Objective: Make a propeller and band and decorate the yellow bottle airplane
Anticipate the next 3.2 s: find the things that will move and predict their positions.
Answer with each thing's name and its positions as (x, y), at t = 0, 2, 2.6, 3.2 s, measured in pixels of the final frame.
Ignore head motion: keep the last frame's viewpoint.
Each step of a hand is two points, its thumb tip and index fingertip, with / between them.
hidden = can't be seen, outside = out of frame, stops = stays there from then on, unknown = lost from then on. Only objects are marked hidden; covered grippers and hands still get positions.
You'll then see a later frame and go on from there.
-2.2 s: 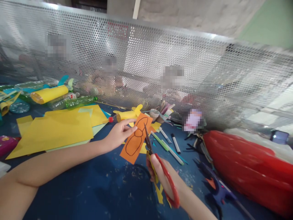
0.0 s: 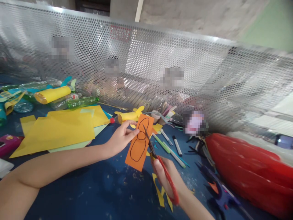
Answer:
orange paper with propeller outline: (141, 138) (147, 148) (147, 148) (144, 149)
left hand: (139, 130)/(137, 126) (147, 142)/(149, 139) (147, 142)/(147, 140) (144, 133)/(142, 140)
right hand: (151, 156)/(158, 170) (156, 155)/(144, 165) (156, 155)/(150, 171) (153, 155)/(151, 174)

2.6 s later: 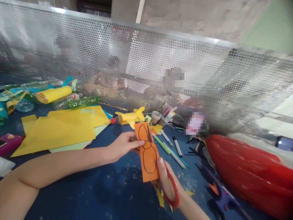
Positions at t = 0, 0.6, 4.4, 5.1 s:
orange paper with propeller outline: (147, 149) (145, 150) hidden (126, 142)
left hand: (148, 142)/(148, 140) (144, 133)/(143, 140) unknown
right hand: (157, 155)/(150, 172) (154, 156)/(152, 174) (155, 156)/(155, 173) (154, 154)/(159, 172)

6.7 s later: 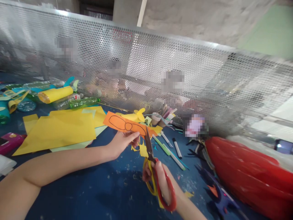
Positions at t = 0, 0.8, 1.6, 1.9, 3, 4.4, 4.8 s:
left hand: (142, 133)/(138, 140) (143, 136)/(141, 143) (142, 135)/(140, 142) (141, 134)/(139, 142) (140, 129)/(140, 133) (142, 134)/(140, 136) (140, 135)/(138, 136)

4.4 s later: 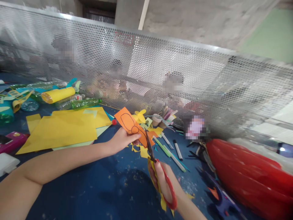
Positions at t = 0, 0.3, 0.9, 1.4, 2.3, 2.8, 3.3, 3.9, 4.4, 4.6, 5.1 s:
orange paper with propeller outline: (133, 128) (132, 128) (133, 126) (134, 125) (138, 128) (140, 131) (140, 131) (140, 131) (139, 131) (139, 131) (141, 135)
right hand: (152, 159)/(154, 175) (153, 159)/(155, 179) (152, 159)/(157, 180) (152, 159)/(156, 178) (153, 163)/(148, 180) (153, 164)/(148, 179) (153, 162)/(152, 177) (152, 163)/(154, 179) unknown

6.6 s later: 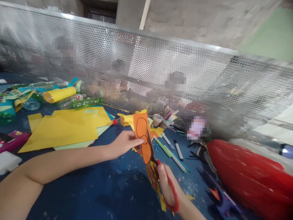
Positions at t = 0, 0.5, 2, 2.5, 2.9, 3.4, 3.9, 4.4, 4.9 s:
orange paper with propeller outline: (143, 137) (143, 137) (140, 138) (145, 145) stops
left hand: (147, 140)/(147, 143) (147, 139)/(146, 142) (142, 134)/(144, 135) (147, 141)/(147, 142) (147, 143)/(147, 145) (148, 143)/(147, 147) (148, 143)/(147, 146) (148, 143)/(147, 146) (144, 134)/(143, 136)

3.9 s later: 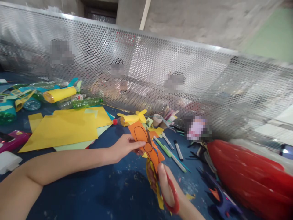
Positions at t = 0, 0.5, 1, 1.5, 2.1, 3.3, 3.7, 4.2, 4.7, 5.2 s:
orange paper with propeller outline: (147, 146) (147, 146) (146, 147) (146, 146) (145, 146) (144, 155) (145, 158) stops
left hand: (148, 143)/(147, 146) (148, 143)/(147, 146) (144, 134)/(143, 136) (143, 133)/(143, 136) (143, 133)/(143, 135) (146, 138)/(146, 141) stops

